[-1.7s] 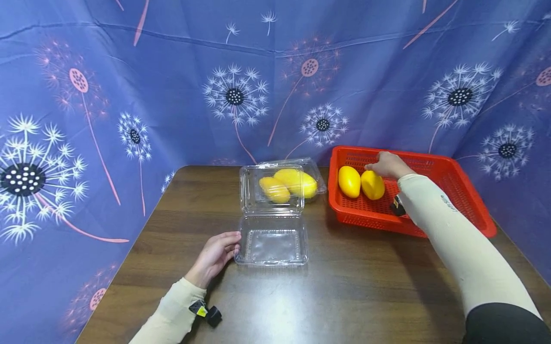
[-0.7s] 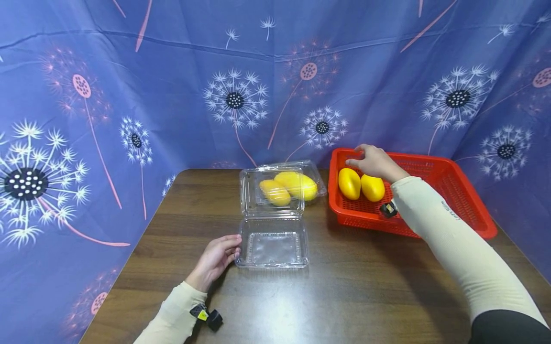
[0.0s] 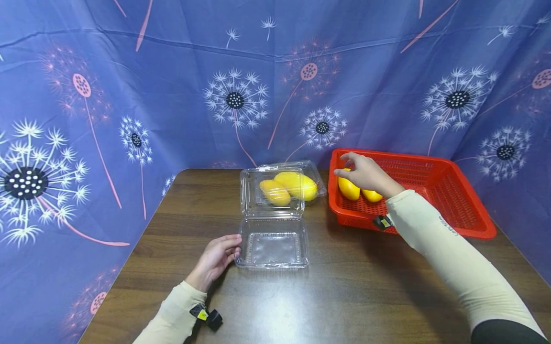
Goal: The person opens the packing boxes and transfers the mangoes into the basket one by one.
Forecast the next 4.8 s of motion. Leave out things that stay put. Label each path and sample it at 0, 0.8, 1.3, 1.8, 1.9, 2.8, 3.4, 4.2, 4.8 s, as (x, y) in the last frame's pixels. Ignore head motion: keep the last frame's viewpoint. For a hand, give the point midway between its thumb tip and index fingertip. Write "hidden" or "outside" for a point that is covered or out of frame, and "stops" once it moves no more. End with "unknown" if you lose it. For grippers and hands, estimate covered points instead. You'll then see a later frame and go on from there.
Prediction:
empty clear plastic clamshell box: (273, 227) (273, 227) (273, 227) (273, 227) (273, 227) (273, 227) (272, 228) (245, 223) (227, 220)
left hand: (244, 242) (244, 242) (245, 241) (245, 242) (245, 242) (245, 242) (244, 242) (217, 241) (196, 234)
right hand: (344, 165) (331, 180) (324, 192) (318, 209) (317, 213) (312, 240) (307, 244) (281, 238) (259, 229)

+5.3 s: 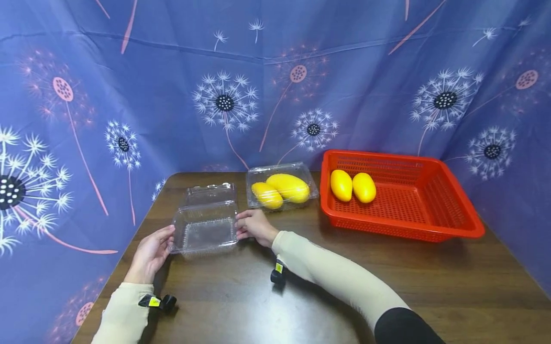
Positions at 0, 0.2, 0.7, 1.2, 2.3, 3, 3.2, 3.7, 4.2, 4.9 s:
empty clear plastic clamshell box: (208, 220) (204, 217) (202, 213) stops
left hand: (174, 230) (170, 224) (167, 221) (164, 221) (163, 222) (164, 209) (165, 205) (181, 193) (205, 191) (223, 187)
right hand: (239, 224) (234, 221) (231, 217) (227, 218) (230, 211) (231, 209) (234, 207) (244, 199) (252, 192) (277, 172)

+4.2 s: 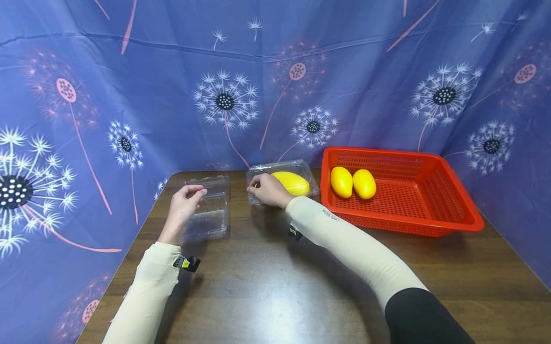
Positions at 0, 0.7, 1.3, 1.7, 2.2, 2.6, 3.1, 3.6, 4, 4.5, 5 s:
clear clamshell box with two mangoes: (282, 183) (282, 183) (282, 183) (282, 183) (282, 183) (282, 184) (281, 184) (280, 183) (277, 185) (275, 182) (271, 180)
left hand: (206, 189) (224, 185) (237, 182) (246, 184) (252, 186) (254, 188) (254, 193) (254, 196) (252, 197) (250, 194) (246, 192)
right hand: (253, 190) (277, 170) (290, 166) (295, 165) (299, 167) (299, 170) (300, 171) (301, 176) (301, 177) (301, 172) (300, 167)

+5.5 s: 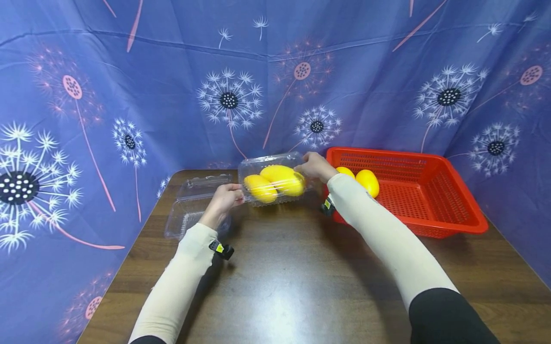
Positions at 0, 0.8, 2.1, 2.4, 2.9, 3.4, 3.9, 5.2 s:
clear clamshell box with two mangoes: (273, 180) (276, 189) (278, 224) (277, 227) stops
left hand: (246, 191) (243, 204) (241, 240) (239, 242) (240, 244) (239, 244) (239, 246) (260, 263)
right hand: (304, 164) (309, 173) (318, 216) (316, 220) (315, 223) (315, 223) (320, 231) (319, 255)

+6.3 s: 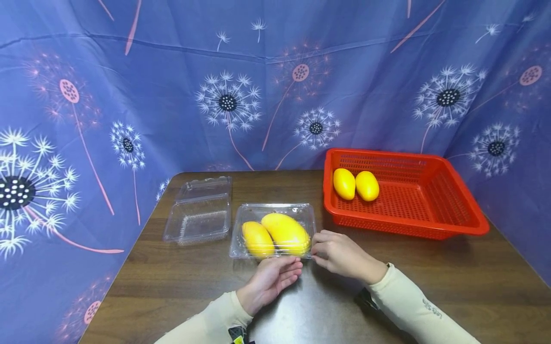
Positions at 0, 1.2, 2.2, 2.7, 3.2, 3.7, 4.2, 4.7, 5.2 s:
left hand: (303, 259) (313, 262) (313, 261) (313, 262) (312, 263) (313, 266) (313, 265) (313, 262) (301, 258)

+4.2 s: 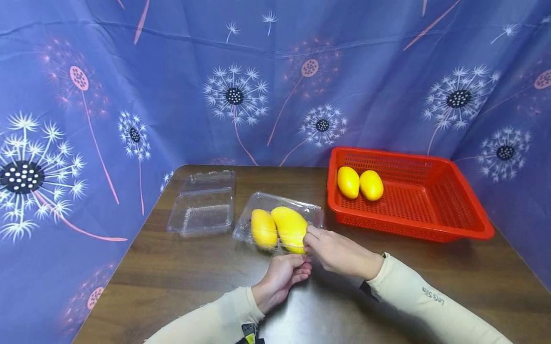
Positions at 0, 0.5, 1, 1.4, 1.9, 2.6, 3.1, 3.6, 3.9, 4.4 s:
left hand: (315, 262) (316, 259) (303, 255) (292, 253) (278, 251) (266, 246) stops
right hand: (316, 252) (316, 256) (318, 256) (317, 257) (319, 256) (320, 257) (315, 248) (300, 243) (290, 242) (279, 240)

